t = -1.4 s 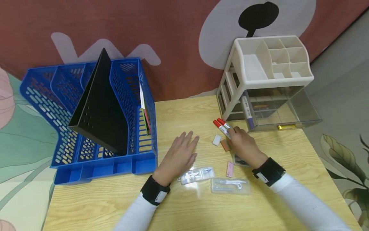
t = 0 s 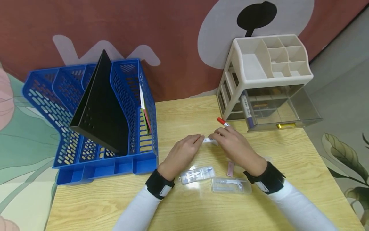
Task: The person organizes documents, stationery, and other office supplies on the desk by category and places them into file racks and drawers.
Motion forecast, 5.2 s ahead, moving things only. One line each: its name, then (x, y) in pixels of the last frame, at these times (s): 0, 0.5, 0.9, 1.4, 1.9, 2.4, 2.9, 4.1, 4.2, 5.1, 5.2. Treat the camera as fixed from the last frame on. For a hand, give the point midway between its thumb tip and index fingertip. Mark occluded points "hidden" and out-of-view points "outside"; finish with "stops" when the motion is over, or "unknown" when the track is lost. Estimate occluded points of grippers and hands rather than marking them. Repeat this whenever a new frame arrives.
red-capped white marker: (208, 140) (205, 143) (207, 134) (209, 134) (217, 132) (259, 122) (285, 110) (273, 107) (270, 105) (258, 108) (257, 108)
left hand: (202, 140) (203, 143) (204, 140) (210, 140) (210, 141) (195, 139) (188, 146) (186, 163) (186, 163) (181, 161) (182, 160)
right hand: (217, 139) (211, 144) (216, 127) (213, 130) (219, 130) (266, 114) (289, 97) (268, 99) (267, 98) (254, 101) (254, 101)

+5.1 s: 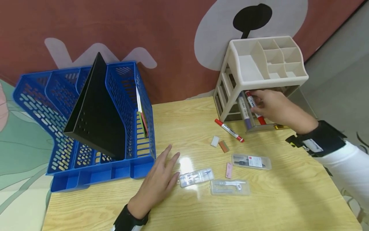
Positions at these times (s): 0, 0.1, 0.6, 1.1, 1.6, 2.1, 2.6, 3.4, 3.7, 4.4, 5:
red-capped white marker: (229, 130) (229, 130) (229, 130) (229, 130) (229, 130) (229, 130) (229, 130) (223, 131) (216, 132) (209, 135) (203, 128)
left hand: (180, 164) (180, 163) (183, 162) (187, 158) (187, 154) (191, 150) (198, 147) (201, 142) (202, 136) (201, 138) (196, 135)
right hand: (251, 102) (251, 102) (251, 101) (259, 106) (245, 140) (228, 159) (233, 137) (231, 135) (223, 135) (214, 133) (213, 122)

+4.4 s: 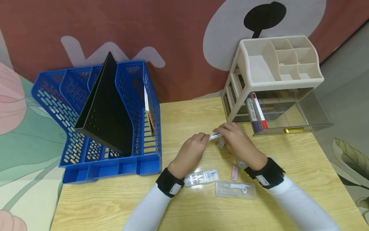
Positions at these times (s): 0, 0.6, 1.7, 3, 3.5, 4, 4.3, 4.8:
red-capped white marker: (214, 137) (209, 130) (213, 126) (283, 113) (299, 105) (291, 104) (285, 103) (272, 109)
left hand: (207, 139) (202, 135) (211, 138) (194, 143) unknown
right hand: (220, 134) (220, 123) (217, 123) (287, 111) (299, 104) (294, 105) (287, 104) (273, 106)

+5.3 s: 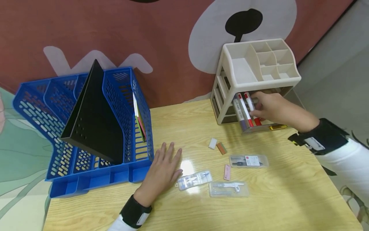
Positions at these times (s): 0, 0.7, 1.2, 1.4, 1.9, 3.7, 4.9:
clear drawer with gold handle: (272, 112) (272, 112) (272, 112) (272, 112) (272, 112) (263, 98) (262, 95)
right hand: (253, 105) (268, 104) (287, 110) (292, 115) (292, 134) (274, 102) (272, 105)

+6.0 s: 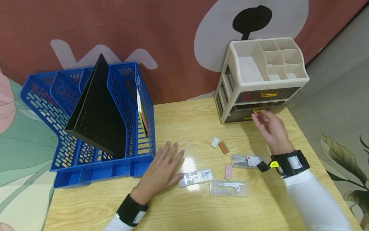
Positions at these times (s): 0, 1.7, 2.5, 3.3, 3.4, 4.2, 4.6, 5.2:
clear drawer with gold handle: (258, 110) (264, 123) stops
orange-brown eraser: (224, 148) (224, 148) (224, 148) hidden hidden hidden (220, 151) (245, 130)
right hand: (264, 110) (276, 137) (243, 151) (220, 147) (220, 147) (221, 152) (218, 151) (244, 131)

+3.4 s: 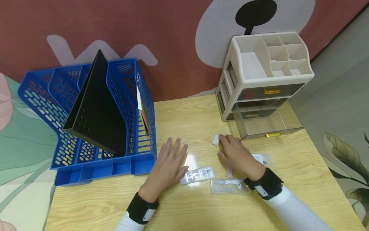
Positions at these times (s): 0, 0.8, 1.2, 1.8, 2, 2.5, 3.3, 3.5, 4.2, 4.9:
orange-brown eraser: hidden hidden (222, 149) (247, 128) (253, 119) (249, 115) (244, 115) stops
left hand: (189, 157) (189, 158) (188, 158) (187, 159) (186, 159) (183, 160) (182, 162) (182, 162) (184, 162) (190, 163)
right hand: (221, 145) (223, 150) (219, 149) (246, 129) (251, 120) (248, 117) (244, 117) (244, 115) (247, 121) (227, 153)

